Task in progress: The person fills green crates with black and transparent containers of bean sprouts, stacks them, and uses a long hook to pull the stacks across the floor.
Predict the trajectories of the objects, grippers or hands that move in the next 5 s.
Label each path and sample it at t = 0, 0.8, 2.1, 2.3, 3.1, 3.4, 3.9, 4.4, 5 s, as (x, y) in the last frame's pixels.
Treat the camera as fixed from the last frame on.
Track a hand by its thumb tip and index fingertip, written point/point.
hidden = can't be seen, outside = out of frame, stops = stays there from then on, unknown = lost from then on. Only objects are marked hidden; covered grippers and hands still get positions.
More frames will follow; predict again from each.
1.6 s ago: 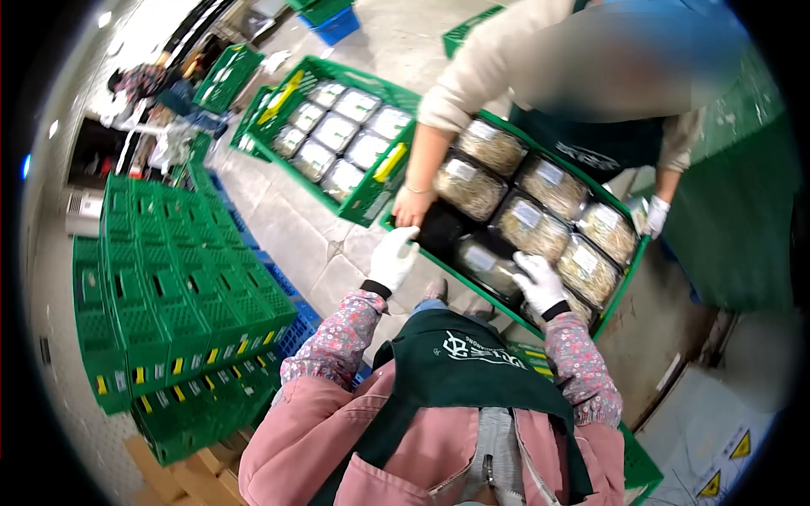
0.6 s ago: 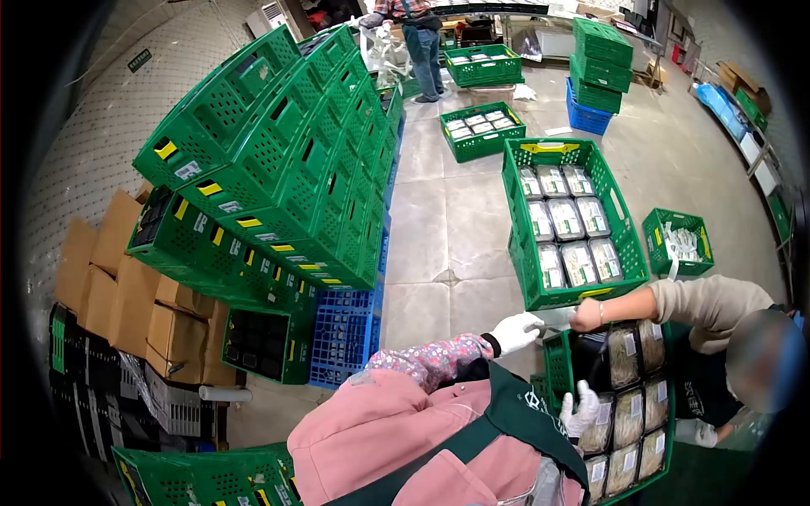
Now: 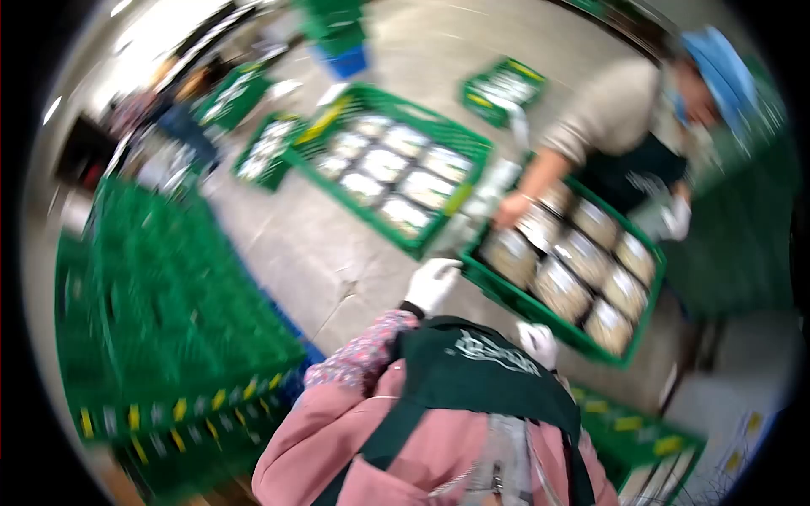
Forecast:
pair of bean sprout containers: (616, 310) (616, 310) (616, 310) (616, 310) (616, 310) (616, 310) (616, 310) (617, 307) (670, 314)
left hand: (455, 272)/(458, 266) (503, 280)/(493, 266) (597, 392)/(616, 384) (614, 454)/(649, 435) (681, 438)/(689, 420) (634, 433)/(639, 426) (483, 370)/(478, 369) (425, 337)/(425, 333) (625, 301)/(623, 306)
right hand: (524, 337)/(522, 328) (580, 398)/(585, 393) outside outside (678, 467)/(666, 471) (674, 469)/(671, 470) (662, 392)/(670, 384) (633, 310)/(632, 314) (686, 322)/(681, 334)

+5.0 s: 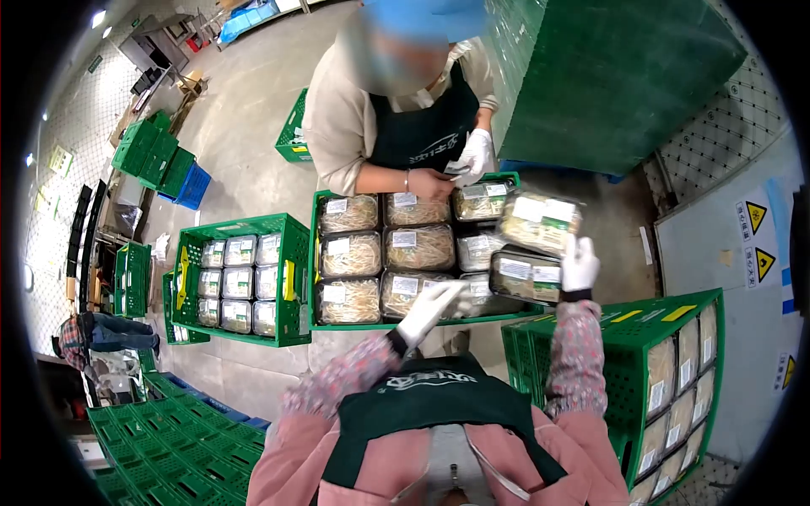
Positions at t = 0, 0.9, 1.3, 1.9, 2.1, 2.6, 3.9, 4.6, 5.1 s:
pair of bean sprout containers: (533, 249) (336, 269) (258, 268) (266, 262) stops
bean sprout container: (481, 200) (288, 331) (220, 369) (263, 317) stops
pair of bean sprout containers: (418, 269) (418, 269) (418, 269) (418, 269) (418, 269) (422, 273) (218, 268) (229, 260) (229, 260)
bean sprout container: (415, 209) (415, 209) (415, 209) (415, 209) (415, 209) (415, 209) (193, 313) (226, 314) (226, 314)
left hand: (454, 285)/(465, 284) (273, 353)/(277, 354) (202, 385)/(210, 385) (222, 328)/(229, 341) (224, 315)/(228, 323) (283, 298)/(290, 301) (181, 322)/(187, 326) (213, 297)/(207, 286) (223, 268)/(225, 261)
right hand: (567, 237)/(572, 252) (379, 238)/(377, 235) (257, 245)/(271, 245) (304, 290)/(308, 290) (386, 297)/(386, 302) (446, 254)/(467, 255) (225, 245)/(228, 250) (279, 306)/(281, 308) (372, 270)/(397, 269)

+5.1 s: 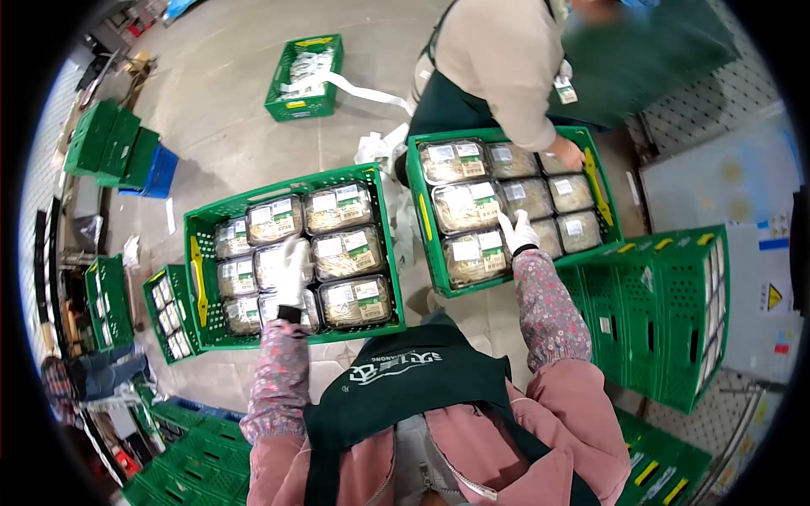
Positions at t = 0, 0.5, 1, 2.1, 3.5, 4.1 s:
pair of bean sprout containers: (471, 230) (550, 219) (364, 226) (225, 259) stops
bean sprout container: (453, 161) (456, 161) (267, 268) (239, 317) stops
pair of bean sprout containers: (575, 213) (575, 213) (575, 213) (575, 213) (568, 211) (656, 220)
bean sprout container: (558, 161) (558, 161) (558, 161) (558, 161) (558, 161) (574, 176)
left hand: (303, 248)/(296, 237) (441, 168)/(445, 177) (244, 291)/(254, 290) (236, 233)/(228, 223) (572, 223)/(567, 223) (566, 181)/(564, 182)
right hand: (501, 218)/(518, 215) (580, 206)/(577, 206) (415, 179)/(412, 185) (426, 290)/(425, 290) (596, 193)/(599, 197) (685, 225)/(687, 233)

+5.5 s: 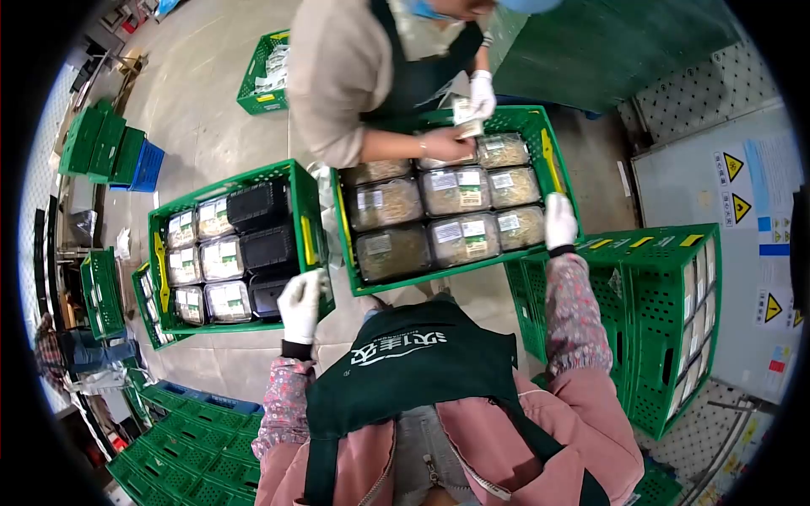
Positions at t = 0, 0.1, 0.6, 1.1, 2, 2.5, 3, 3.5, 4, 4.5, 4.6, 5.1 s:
pair of bean sprout containers: (459, 215) (459, 215) (532, 193) (470, 179) (208, 239) stops
bean sprout container: (445, 154) (445, 154) (446, 150) (398, 238) (220, 305) stops
pair of bean sprout containers: (389, 228) (389, 228) (389, 228) (389, 228) (389, 228) (389, 228) (431, 213) (206, 209) (160, 257) stops
bean sprout container: (377, 170) (377, 170) (377, 170) (377, 170) (377, 170) (377, 170) (376, 162) (198, 279) (160, 311) stops
left hand: (316, 278)/(321, 274) (374, 267)/(379, 261) (433, 162)/(433, 169) (380, 270)/(369, 274) (208, 323)/(206, 320) (306, 254)/(309, 248) (382, 184)/(369, 182) (204, 301)/(204, 313) (174, 335)/(170, 330) (174, 274)/(170, 263) (170, 270)/(164, 258) (160, 241)/(158, 227)
right hand: (548, 197)/(551, 195) (516, 193)/(528, 194) (553, 179)/(558, 187) (518, 138)/(547, 139) (295, 230)/(291, 220) (437, 203)/(450, 201) (453, 187)/(459, 191) (231, 160)/(247, 148) (180, 252)/(175, 247) (207, 234)/(191, 224) (207, 237)/(196, 227) (271, 242)/(280, 213)

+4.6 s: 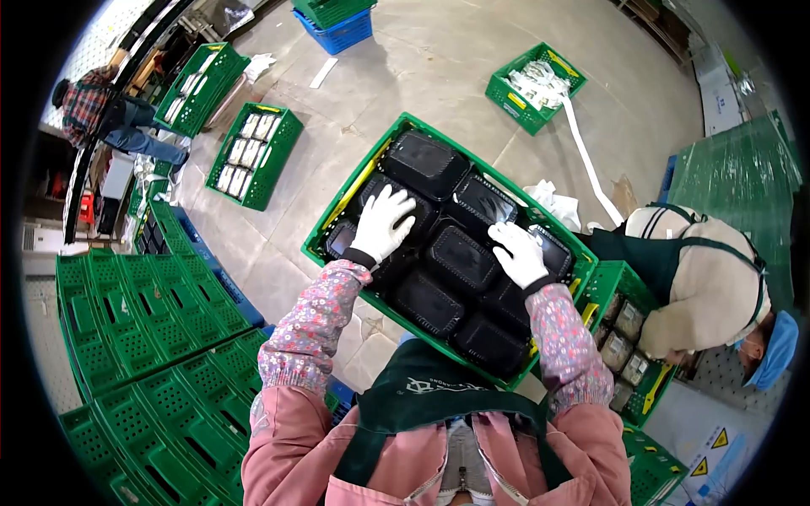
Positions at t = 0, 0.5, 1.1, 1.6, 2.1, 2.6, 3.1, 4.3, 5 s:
green plastic crate: (451, 250) (451, 253) (438, 265) (417, 392) outside outside hidden outside outside
left hand: (414, 221)/(416, 200) (427, 177)/(441, 161) (301, 253)/(301, 251) outside outside unknown
right hand: (502, 249)/(500, 227) (552, 317)/(578, 305) (568, 289)/(564, 297) (521, 265)/(524, 268) outside unknown

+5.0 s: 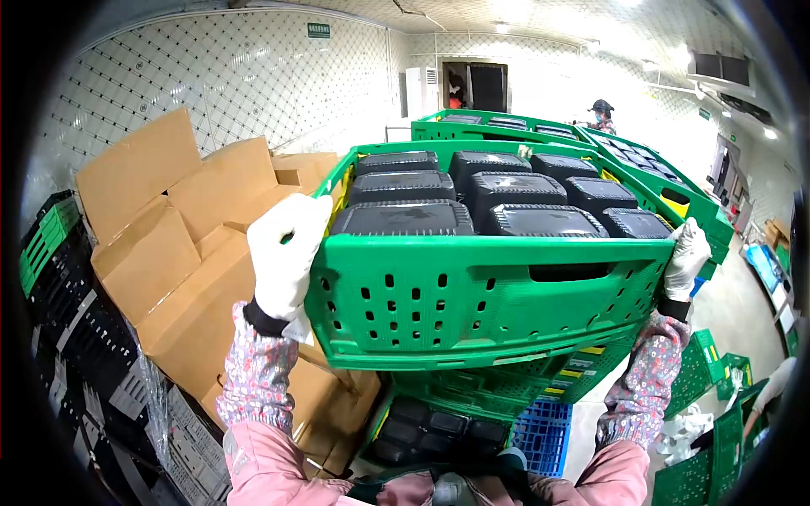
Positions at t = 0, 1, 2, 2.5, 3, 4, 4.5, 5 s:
green plastic crate: (494, 253) (487, 213) (451, 210) (451, 210) (451, 210) (451, 210) hidden hidden
left hand: (323, 207)/(318, 224) (355, 146)/(359, 154) (346, 188)/(342, 179) (500, 305)/(504, 294) (546, 285)/(529, 250) (531, 282)/(517, 263) (639, 317)/(632, 304) unknown
right hand: (686, 222)/(677, 228) (588, 168)/(592, 182) (504, 485)/(512, 481) outside outside outside outside unknown

